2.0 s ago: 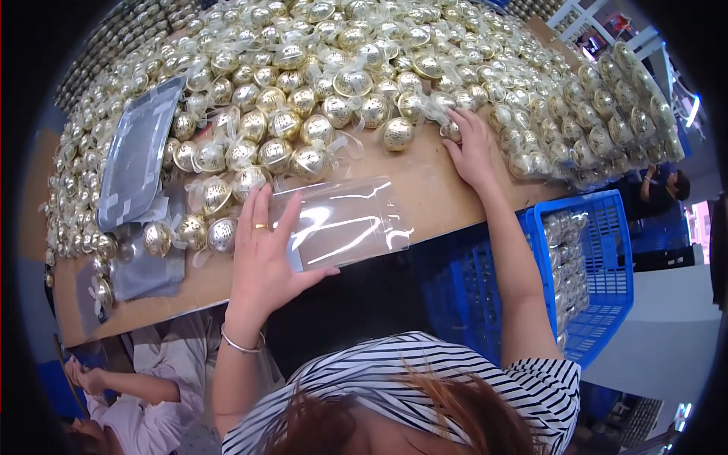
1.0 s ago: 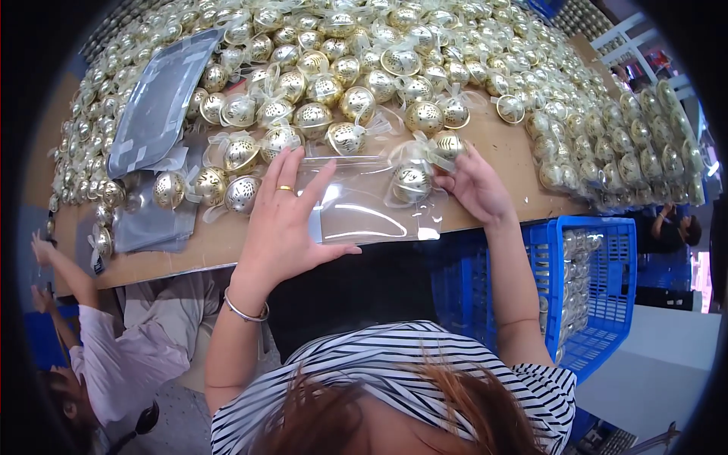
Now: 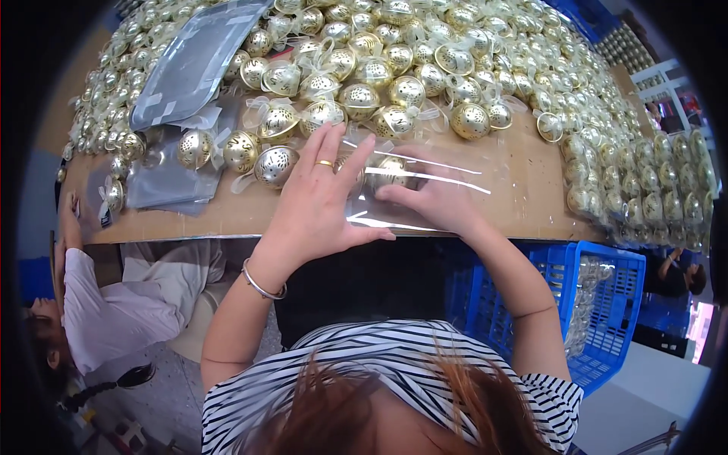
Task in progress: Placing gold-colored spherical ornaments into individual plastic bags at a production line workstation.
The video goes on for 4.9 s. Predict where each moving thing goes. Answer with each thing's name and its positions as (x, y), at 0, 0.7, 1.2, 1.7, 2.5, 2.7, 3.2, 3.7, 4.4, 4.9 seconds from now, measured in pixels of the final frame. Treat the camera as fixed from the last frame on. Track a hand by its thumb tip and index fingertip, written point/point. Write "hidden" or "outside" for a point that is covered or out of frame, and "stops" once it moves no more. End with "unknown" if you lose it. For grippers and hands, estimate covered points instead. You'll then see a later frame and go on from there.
clear plastic box: (392, 188) (397, 188) (385, 168) (395, 172) (392, 167) (389, 164) (391, 161) (386, 163) (393, 166) (393, 173)
gold ball ornament: (350, 176) (431, 182) (389, 149) (348, 152) (344, 187) (351, 184) hidden hidden hidden (350, 200)
gold ball ornament: (390, 176) (479, 191) (428, 143) (386, 178) (367, 170) (376, 159) (360, 148) (353, 148) (335, 150) hidden
left hand: (383, 232)/(375, 138) (384, 230)/(372, 131) (379, 215)/(372, 132) (379, 213)/(366, 127) (377, 210)/(349, 121) (377, 210)/(350, 122) (386, 208)/(342, 117) (385, 209)/(340, 115) (383, 213)/(355, 121) (388, 218)/(349, 132)
right hand: (385, 194)/(397, 154) (489, 203)/(467, 159) (441, 167)/(453, 140) (411, 201)/(392, 137) (368, 200)/(344, 131) (386, 187)/(375, 137) (385, 171)/(364, 126) (373, 177)/(371, 153) (339, 176)/(340, 166) (461, 129)/(488, 110)

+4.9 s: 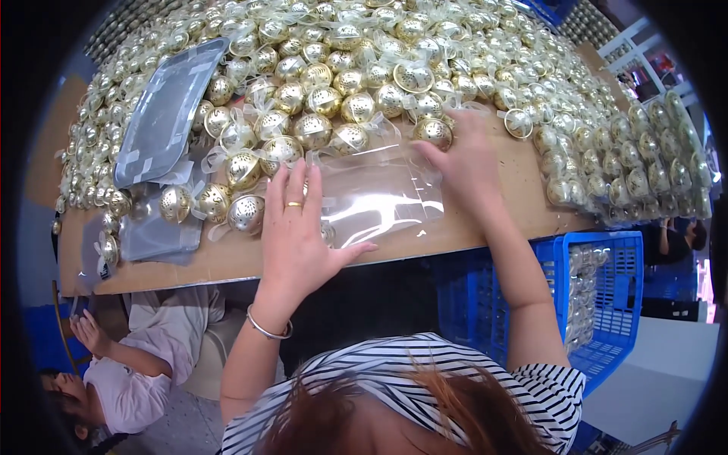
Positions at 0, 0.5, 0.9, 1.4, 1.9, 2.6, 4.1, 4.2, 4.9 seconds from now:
clear plastic box: (362, 201) (362, 200) (361, 200) (356, 196) (356, 197) (341, 203) (340, 201) (347, 200) (362, 201)
gold ball ornament: (432, 134) (401, 196) (342, 182) (337, 179) (335, 184) (325, 179) (333, 178) (335, 177) (345, 178)
gold ball ornament: (457, 125) (457, 125) (457, 125) (462, 120) (382, 211) (339, 219) (346, 218) (347, 219) (356, 223)
gold ball ornament: hidden hidden hidden hidden hidden hidden (448, 91) (462, 130) (463, 212)
gold ball ornament: hidden hidden hidden hidden hidden hidden hidden (447, 172) (464, 168)
left hand: (364, 245)/(313, 169) (366, 246)/(328, 165) (361, 249)/(339, 174) (361, 244)/(351, 179) (367, 241)/(355, 178) (376, 244)/(377, 209) stops
right hand: (429, 144)/(453, 121) (414, 225)/(404, 182) (375, 201)/(349, 194) (461, 122)/(480, 98) (408, 205)/(408, 194) (366, 81)/(373, 71) (427, 107)/(457, 69) (446, 148)/(474, 116) (454, 233)/(474, 188)

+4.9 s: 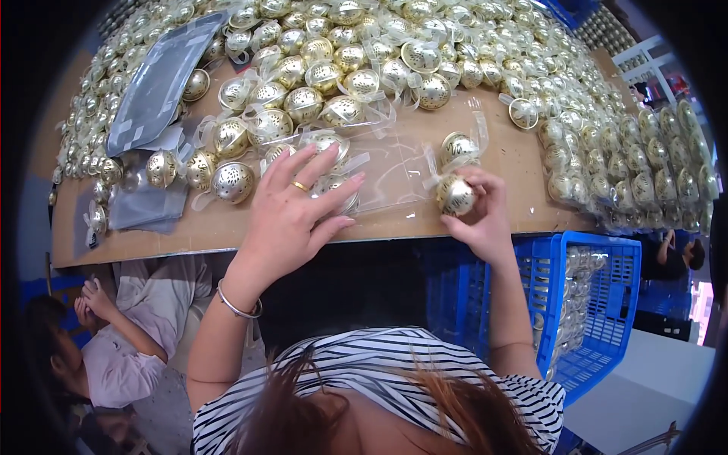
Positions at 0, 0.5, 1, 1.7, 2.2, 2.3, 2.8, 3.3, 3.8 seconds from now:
clear plastic box: (347, 176) (340, 172) (337, 169) (337, 171) (336, 173) (334, 171) (360, 175) (301, 165) (289, 179)
gold ball ornament: hidden hidden hidden (278, 193) (290, 203) (294, 206) hidden hidden hidden
gold ball ornament: (456, 196) (396, 153) (365, 137) (367, 139) (370, 142) (370, 140) hidden hidden hidden
gold ball ornament: (460, 150) (460, 150) (481, 98) (406, 171) (385, 185) hidden hidden hidden hidden
left hand: (344, 219)/(359, 181) (359, 229)/(364, 167) (376, 223)/(382, 156) (381, 212)/(388, 152) (377, 218)/(382, 168) (376, 212)/(377, 172) (369, 224)/(332, 123) (282, 208)/(258, 118) (252, 190)/(275, 140)
right hand: (445, 218)/(469, 171) (396, 185)/(412, 140) (472, 104)/(497, 89) (404, 199)/(400, 144) (420, 213)/(410, 194) (412, 203)/(408, 192) (417, 249)/(430, 211) (481, 162)/(463, 133) (323, 206)/(324, 158)

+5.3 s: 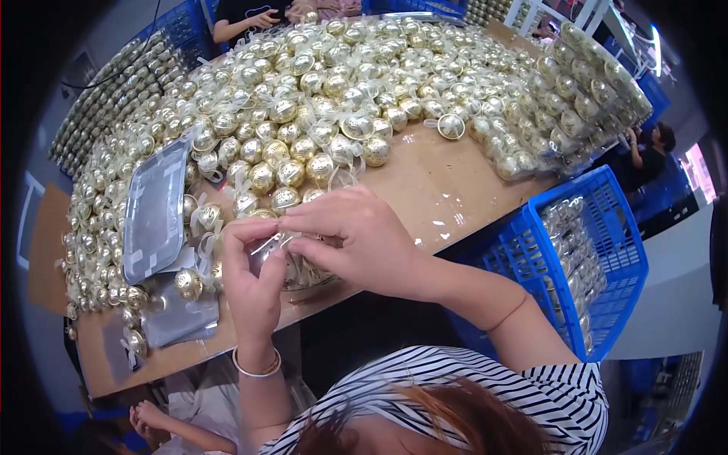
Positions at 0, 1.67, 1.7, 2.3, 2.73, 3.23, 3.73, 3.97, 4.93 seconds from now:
clear plastic box: (298, 256) (291, 280) (288, 279) (298, 277) (367, 210) (515, 146) (526, 158) stops
clear plastic box: hidden hidden hidden hidden hidden (138, 253) (168, 241) (157, 234) (162, 273)
taped metal tray: (156, 209) (156, 209) (156, 209) (156, 209) (156, 209) (156, 209) (160, 201) (152, 167) (497, 46)
left hand: (276, 253)/(271, 230) (300, 285)/(284, 267) (299, 284)/(283, 266) (270, 241)/(260, 217) (249, 233)/(231, 201) (146, 262)/(129, 264) (157, 195)/(151, 223) (130, 214)/(145, 226) (133, 247)/(135, 235)
right hand: (298, 249)/(287, 229) (321, 272)/(302, 250) (321, 270)/(302, 250) (307, 222)/(313, 228) (396, 238)/(396, 181) (456, 138)/(475, 109) (202, 180)/(208, 177) (162, 186)/(169, 171) (509, 53)/(509, 54)

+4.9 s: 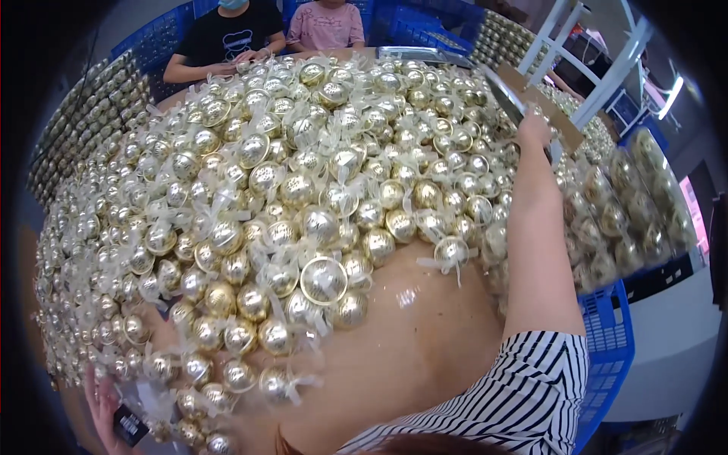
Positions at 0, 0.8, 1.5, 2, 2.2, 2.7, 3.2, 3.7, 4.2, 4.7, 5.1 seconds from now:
clear plastic box: (131, 415) (159, 425) (368, 450) outside outside (312, 448) (338, 427) (339, 431) (333, 438) (321, 444) (323, 441)
taped metal tray: (514, 108) (469, 97) (390, 97) (230, 167) (92, 263) (117, 317) stops
gold ball ornament: hidden hidden hidden hidden hidden hidden hidden (414, 204) (394, 394) (365, 409) (285, 418)
left hand: (98, 399)/(93, 366) (124, 444)/(110, 403) outside/(331, 447) outside outside outside outside/(288, 417) outside/(289, 421) outside/(275, 423) outside/(271, 423) outside/(274, 424)
right hand: (526, 116)/(524, 116) (495, 113)/(484, 106) (452, 129)/(434, 101) (320, 172)/(333, 130) (126, 277)/(135, 259) (262, 319)/(258, 290) (434, 283)/(450, 255) (400, 217)/(418, 174) (397, 412)/(400, 368) (381, 429)/(350, 390) (290, 422)/(293, 396)

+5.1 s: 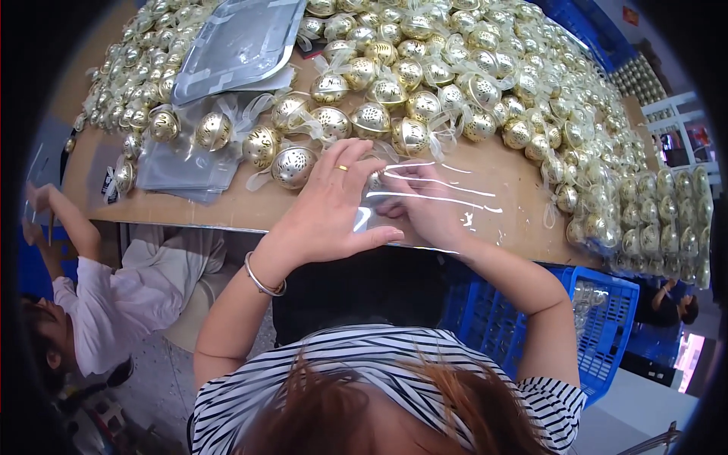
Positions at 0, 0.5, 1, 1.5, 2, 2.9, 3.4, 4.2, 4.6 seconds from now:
clear plastic box: (415, 207) (423, 206) (418, 206) (418, 207) (418, 209) (419, 212) (417, 214) (410, 217) (397, 213)
gold ball ornament: hidden (554, 166) (519, 188) (501, 188) stops
gold ball ornament: hidden (537, 146) (537, 146) (524, 167) (486, 154) stops
gold ball ornament: hidden hidden (553, 185) (545, 197) (548, 185) (376, 199) (369, 227) (349, 218) (348, 218)
left hand: (389, 235)/(383, 160) (380, 225)/(375, 165) stops
right hand: (382, 182)/(389, 171) (547, 176)/(558, 151) (494, 196)/(519, 167) (536, 187)/(549, 182) (542, 199)/(560, 171) (387, 238)/(382, 205) (387, 231)/(363, 204) (450, 208)/(449, 204) (386, 136)/(423, 123)

